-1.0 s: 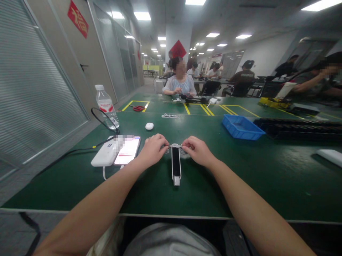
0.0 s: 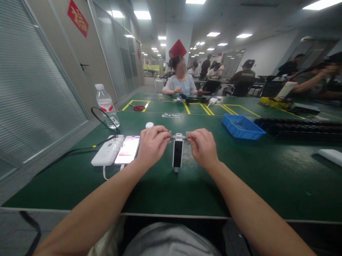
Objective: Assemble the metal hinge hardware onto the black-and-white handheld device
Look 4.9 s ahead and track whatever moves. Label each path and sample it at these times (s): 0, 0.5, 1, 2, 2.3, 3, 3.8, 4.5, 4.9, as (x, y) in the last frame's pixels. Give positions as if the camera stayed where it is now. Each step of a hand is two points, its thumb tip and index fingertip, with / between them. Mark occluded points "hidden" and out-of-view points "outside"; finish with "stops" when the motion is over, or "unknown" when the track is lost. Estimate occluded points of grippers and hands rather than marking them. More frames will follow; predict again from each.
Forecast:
black-and-white handheld device with metal hinge: (177, 152) (177, 152) (177, 151) (177, 152) (177, 151) (177, 151) (177, 152) (179, 157) (178, 168)
left hand: (168, 138)/(169, 137) (168, 139)/(170, 137) (168, 137)/(171, 135) (167, 137)/(169, 136) (166, 137)/(169, 136) (167, 137)/(170, 137) (168, 138)/(170, 138) (170, 141)/(171, 140) (168, 150)/(169, 152)
right hand: (190, 138)/(187, 139) (190, 139)/(187, 139) (189, 138)/(187, 138) (189, 139)/(185, 135) (188, 140)/(185, 135) (187, 137)/(185, 137) (187, 138)/(188, 139) (184, 141)/(186, 141) (183, 151)/(183, 153)

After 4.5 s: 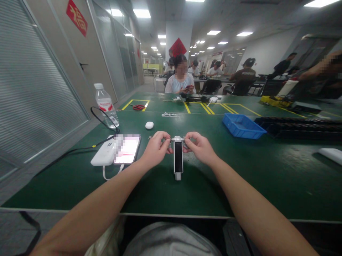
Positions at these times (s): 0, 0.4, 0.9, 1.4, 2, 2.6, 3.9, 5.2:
black-and-white handheld device with metal hinge: (178, 157) (178, 168) stops
small metal screw: hidden hidden hidden (200, 145) (200, 146) (183, 151) hidden hidden
left hand: (170, 140)/(171, 139) (168, 150)/(169, 152) (169, 153)/(169, 153) stops
right hand: (183, 140)/(186, 141) (183, 151)/(183, 152) (194, 140)/(192, 139) (202, 144)/(201, 143) (201, 145)/(201, 145) (184, 154)/(183, 153) (184, 155)/(182, 151) (184, 155)/(182, 153)

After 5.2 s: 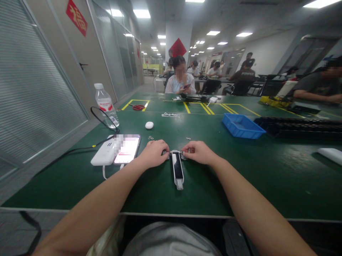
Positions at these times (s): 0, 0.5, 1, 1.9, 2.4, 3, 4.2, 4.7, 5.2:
black-and-white handheld device with metal hinge: (177, 169) (178, 169) (178, 168) (191, 172) (193, 167) (200, 158) (203, 154) (193, 161) (191, 163)
left hand: (168, 153)/(169, 153) (168, 153)/(168, 153) (168, 150)/(169, 151) (173, 155)/(174, 155) (172, 148)/(174, 149) (170, 147)/(172, 147) (177, 148)/(177, 149) stops
right hand: (184, 155)/(182, 153) (183, 155)/(182, 154) (184, 154)/(182, 150) (177, 160)/(184, 150) (181, 156)/(185, 147) (190, 148)/(193, 140) (196, 143)/(200, 138) (183, 150)/(187, 143) (181, 152)/(184, 144)

